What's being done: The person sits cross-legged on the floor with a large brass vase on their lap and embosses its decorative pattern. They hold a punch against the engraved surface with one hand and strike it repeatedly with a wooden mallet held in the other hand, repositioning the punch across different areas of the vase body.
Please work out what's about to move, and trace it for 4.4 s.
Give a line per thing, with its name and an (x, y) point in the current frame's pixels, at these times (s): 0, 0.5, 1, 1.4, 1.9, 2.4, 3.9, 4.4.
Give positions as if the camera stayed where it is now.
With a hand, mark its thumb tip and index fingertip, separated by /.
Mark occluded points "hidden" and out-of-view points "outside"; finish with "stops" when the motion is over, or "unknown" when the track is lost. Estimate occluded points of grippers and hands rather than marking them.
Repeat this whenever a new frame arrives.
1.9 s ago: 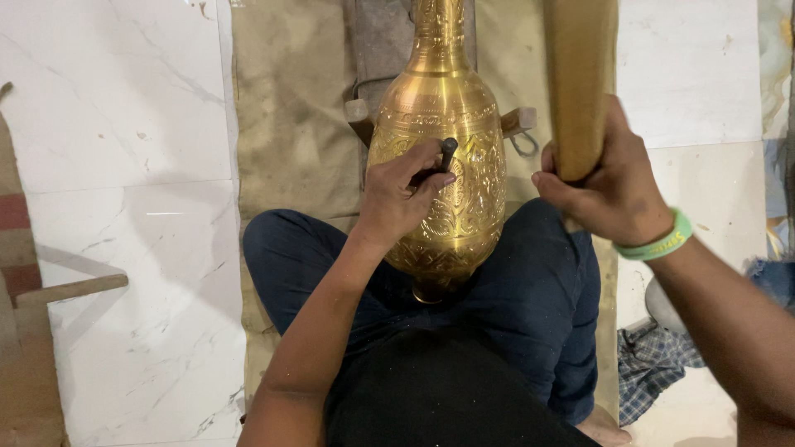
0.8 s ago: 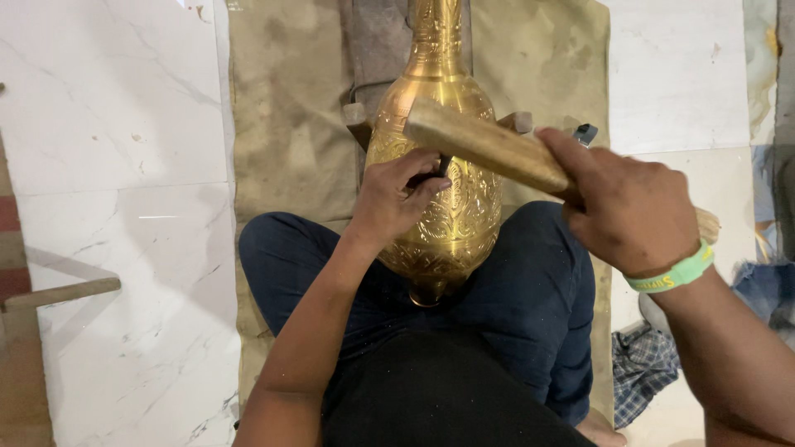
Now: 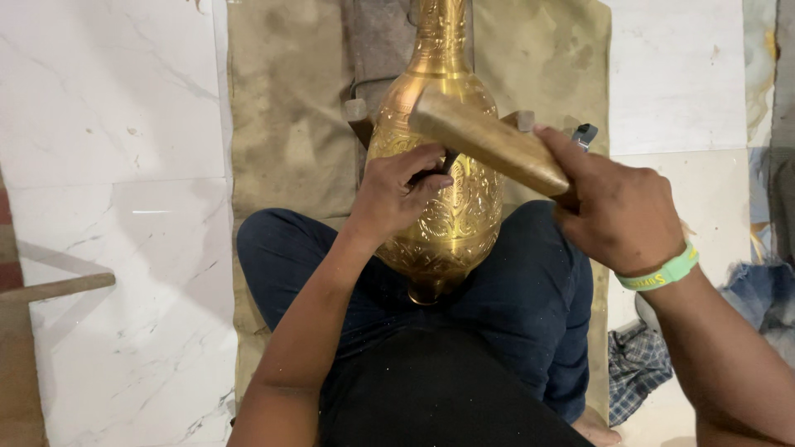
wooden mallet stick: (534, 163) (545, 167) (551, 166) (576, 138) (606, 157) (726, 196) (599, 231) (631, 238)
dark metal punch: (445, 164) (462, 169) (477, 180) (479, 179) (498, 180) (527, 194) (532, 203) (524, 209)
left hand: (450, 181)/(443, 149) (465, 193)/(462, 157) (478, 201)/(477, 165) (485, 200)/(476, 165) (503, 206)/(502, 166) (519, 215)/(529, 179) (525, 222)/(536, 190) (514, 228)/(528, 199)
right hand: (555, 205)/(547, 127) (571, 219)/(556, 145) (591, 217)/(572, 154) (576, 201)/(589, 114) (597, 226)/(630, 146) (593, 250)/(643, 209) (602, 277)/(648, 214) (594, 280)/(655, 214)

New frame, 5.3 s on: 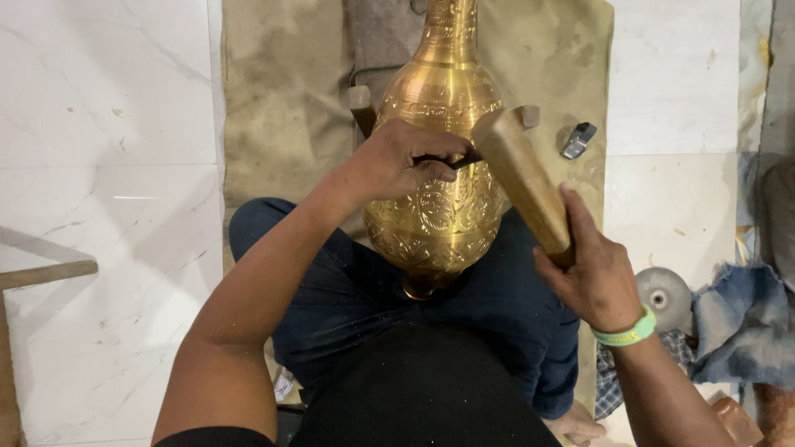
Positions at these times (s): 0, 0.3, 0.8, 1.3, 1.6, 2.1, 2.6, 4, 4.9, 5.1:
wooden mallet stick: (535, 204) (576, 212) (568, 201) (593, 234) (568, 214) (569, 183) (535, 198) (561, 213) (569, 185) (591, 180)
dark metal punch: (462, 160) (466, 165) (473, 163) (491, 162) (487, 160) (472, 147) (466, 144) (473, 140) (480, 123) (487, 124)
left hand: (455, 173)/(471, 148) (455, 183)/(472, 153) (467, 182)/(482, 148) (474, 181)/(500, 154) (471, 171)/(501, 146) (457, 161)/(486, 133) (450, 156)/(478, 132) (456, 151)/(483, 129) (463, 138)/(489, 115) (471, 137)/(500, 111)
right hand: (536, 250)/(580, 187) (538, 262)/(574, 196) (550, 257)/(588, 196) (534, 272)/(569, 242) (530, 257)/(564, 238) (525, 224)/(562, 188) (521, 234)/(554, 196) (526, 242)/(556, 202) (526, 242)/(563, 201) (532, 236)/(573, 189)

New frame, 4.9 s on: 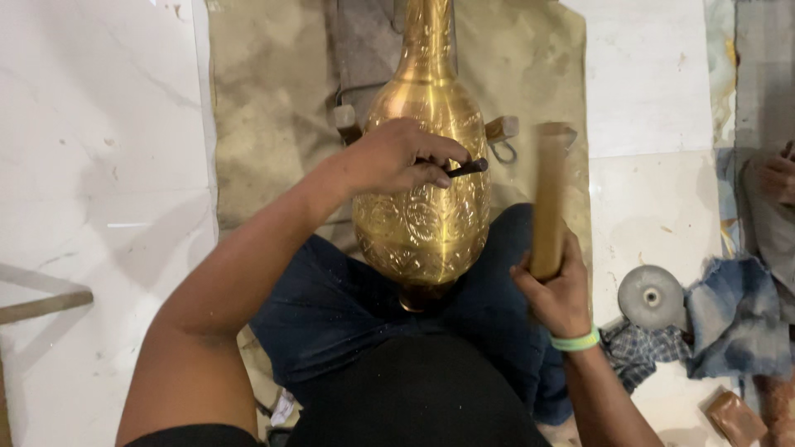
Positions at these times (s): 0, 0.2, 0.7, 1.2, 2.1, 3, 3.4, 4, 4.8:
wooden mallet stick: (548, 217) (566, 213) (533, 221) (560, 175) (528, 176) (565, 219) (521, 128) (554, 161) (557, 175)
dark metal punch: (463, 170) (469, 171) (466, 171) (412, 144) (419, 153) (406, 130) (400, 147) (415, 150) (413, 153)
left hand: (448, 184)/(471, 162) (455, 183)/(479, 160) (448, 180)/(472, 165) (429, 168)/(417, 131) (424, 170)/(423, 133) (417, 158)/(411, 115) (408, 170)/(401, 140) (415, 170)/(417, 148) (405, 167)/(414, 142)
right hand: (513, 270)/(543, 232) (518, 264)/(551, 222) (515, 268)/(548, 233) (528, 214)/(566, 177) (555, 209)/(558, 144) (512, 239)/(544, 217) (541, 195)/(543, 127) (525, 195)/(552, 144) (526, 209)/(538, 156)

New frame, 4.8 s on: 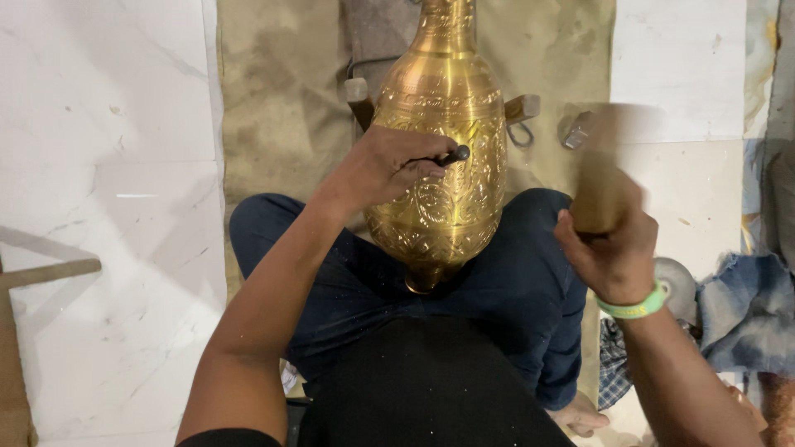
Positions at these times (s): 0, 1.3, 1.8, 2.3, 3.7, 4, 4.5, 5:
wooden mallet stick: (599, 186) (574, 165) (563, 177) (555, 184) (528, 242) (517, 235) (568, 234) (583, 208)
dark metal punch: (450, 158) (455, 138) (459, 137) (473, 150) hidden (336, 167) (332, 156) (482, 105)
left hand: (441, 172)/(452, 147) (450, 159)/(462, 126) (452, 157)/(467, 123) (460, 159)/(478, 137) (388, 139)/(399, 119) (347, 159)/(359, 143) (345, 161)/(351, 147) (472, 142)/(481, 93)
right hand: (562, 218)/(580, 166) (568, 221)/(606, 150) (564, 228)/(598, 159) (558, 223)/(598, 166) (508, 260)/(516, 221) (504, 248)/(499, 204) (529, 260)/(556, 214) (522, 245)/(552, 233)

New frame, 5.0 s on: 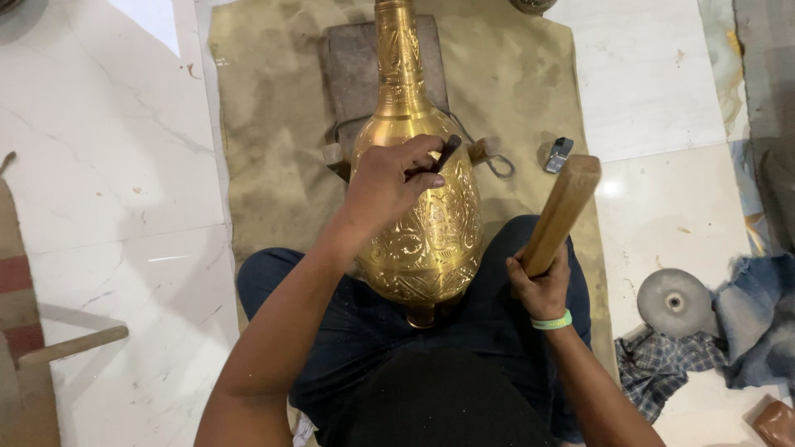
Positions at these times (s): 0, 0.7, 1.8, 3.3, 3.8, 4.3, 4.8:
wooden mallet stick: (556, 221) (539, 89) (504, 125) (503, 110) (513, 72) (508, 99) (501, 112)
dark metal punch: (445, 154) (443, 146) (436, 138) (438, 125) stops
left hand: (442, 182)/(442, 145) (443, 174)/(444, 137) (436, 166)/(438, 130) (441, 151)/(434, 116) stops
right hand: (510, 259)/(534, 246) (534, 175)/(544, 114) (539, 181)/(528, 116) (536, 158)/(532, 88) (535, 152)/(535, 76) (541, 156)/(530, 85) (545, 152)/(531, 86)

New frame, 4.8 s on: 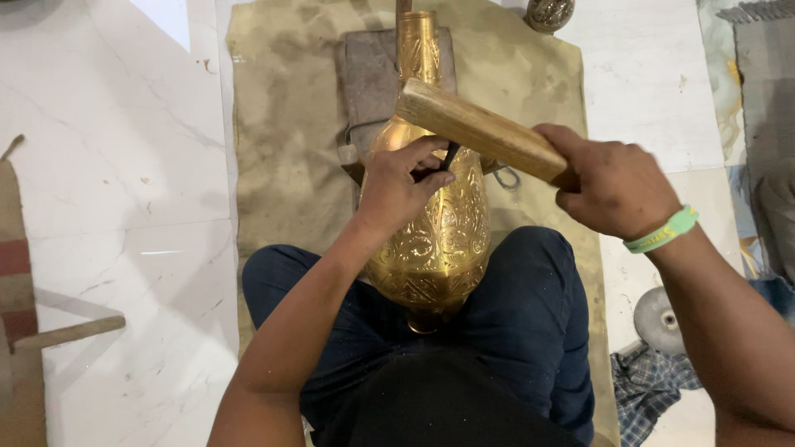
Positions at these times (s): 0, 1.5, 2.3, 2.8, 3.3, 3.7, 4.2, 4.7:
wooden mallet stick: (512, 145) (535, 83) (513, 129) (507, 120) (499, 101) (501, 91) (507, 73) (501, 75)
dark metal punch: (450, 155) (447, 148) (443, 149) (441, 146) (439, 141) stops
left hand: (452, 178)/(446, 143) (452, 173)/(443, 139) (451, 167)/(437, 133) (452, 165)/(435, 134) (452, 162)/(435, 131) stops
right hand: (555, 188)/(543, 122) (558, 170)/(557, 89) (565, 170)/(538, 100) (565, 155)/(535, 91) (563, 159)/(539, 81) (566, 150)/(547, 67) (564, 147)/(545, 66) (567, 146)/(539, 77)

